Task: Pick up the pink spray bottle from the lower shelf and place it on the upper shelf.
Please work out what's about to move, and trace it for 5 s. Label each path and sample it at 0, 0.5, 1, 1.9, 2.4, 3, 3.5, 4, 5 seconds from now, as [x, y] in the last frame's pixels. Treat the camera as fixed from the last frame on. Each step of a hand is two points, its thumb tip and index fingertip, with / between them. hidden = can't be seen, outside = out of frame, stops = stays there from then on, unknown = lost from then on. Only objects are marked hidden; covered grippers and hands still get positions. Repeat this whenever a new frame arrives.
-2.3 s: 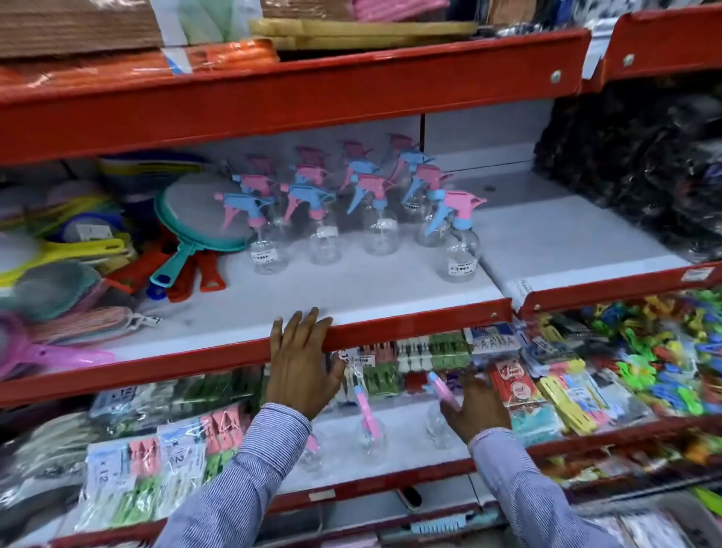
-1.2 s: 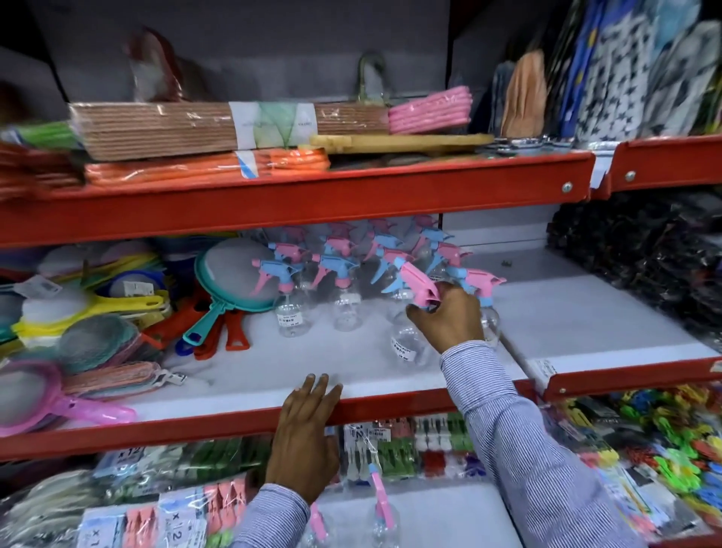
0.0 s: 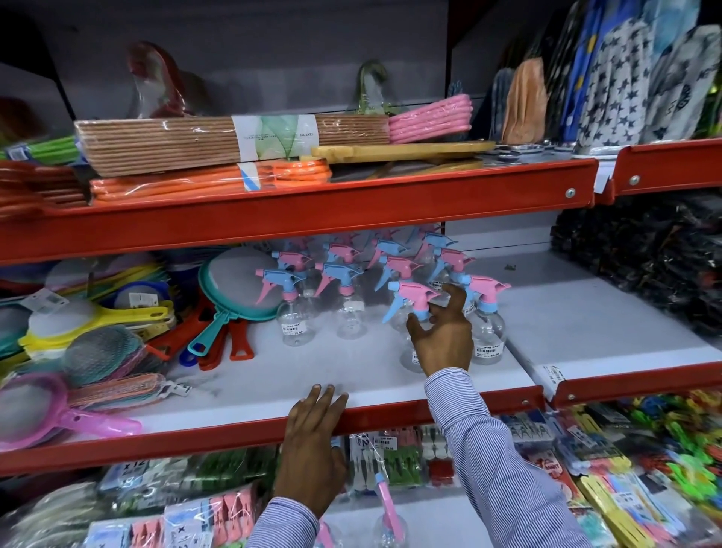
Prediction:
clear spray bottle with pink head: [389, 517] [389, 517] [389, 517] [355, 378] [343, 338] [344, 336] [346, 337] [331, 340] [331, 340]
clear spray bottle with pink head: [325, 537] [325, 537] [325, 537] [325, 537] [325, 537] [325, 537] [325, 537] [325, 537] [274, 409]
left hand: [332, 452]/[345, 393] [332, 451]/[345, 392] [290, 450]/[292, 399] [282, 452]/[290, 401] [279, 461]/[289, 403] [279, 461]/[290, 401] [278, 463]/[290, 404] [236, 460]/[238, 410] [226, 466]/[238, 416]
right hand: [411, 317]/[445, 288] [411, 317]/[451, 287] [381, 489]/[395, 490] [342, 363]/[358, 349] [334, 319]/[349, 317] [339, 318]/[366, 299] [345, 322]/[378, 293] [340, 420]/[347, 410] [256, 393]/[265, 381]

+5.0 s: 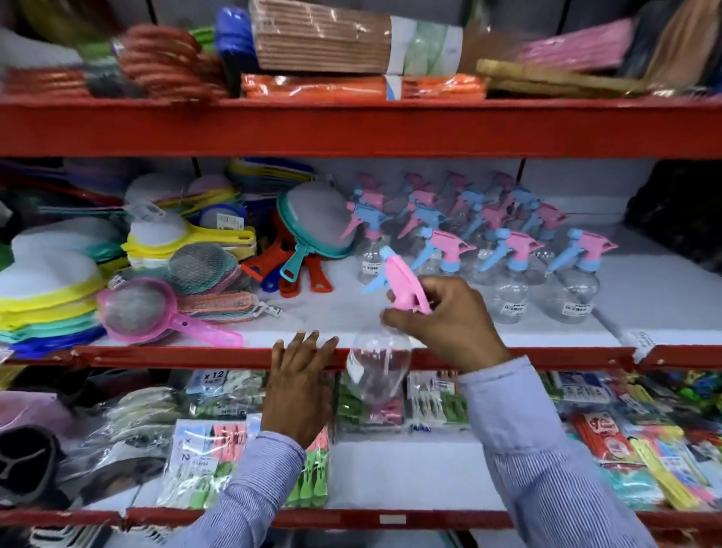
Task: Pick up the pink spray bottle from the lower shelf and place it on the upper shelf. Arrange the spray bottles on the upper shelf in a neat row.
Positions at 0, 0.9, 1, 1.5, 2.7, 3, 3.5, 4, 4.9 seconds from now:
clear spray bottle with pink head: [447, 266] [447, 266] [447, 266] [447, 266] [447, 266] [453, 279] stops
clear spray bottle with pink head: [387, 337] [375, 282] stops
left hand: [322, 385]/[333, 343] [321, 381]/[334, 342] [320, 382]/[334, 341] [360, 326]/[340, 303] [382, 312]/[377, 306] [456, 312]/[431, 297] [449, 311]/[437, 292] [469, 311]/[467, 298] [522, 307]/[499, 285]
right hand: [387, 317]/[393, 308] [373, 271]/[403, 232] [374, 271]/[405, 231] [398, 325]/[405, 308] [458, 328]/[456, 320] [460, 319]/[464, 298] [460, 316]/[457, 299] [543, 328]/[542, 316] [539, 319]/[528, 292]

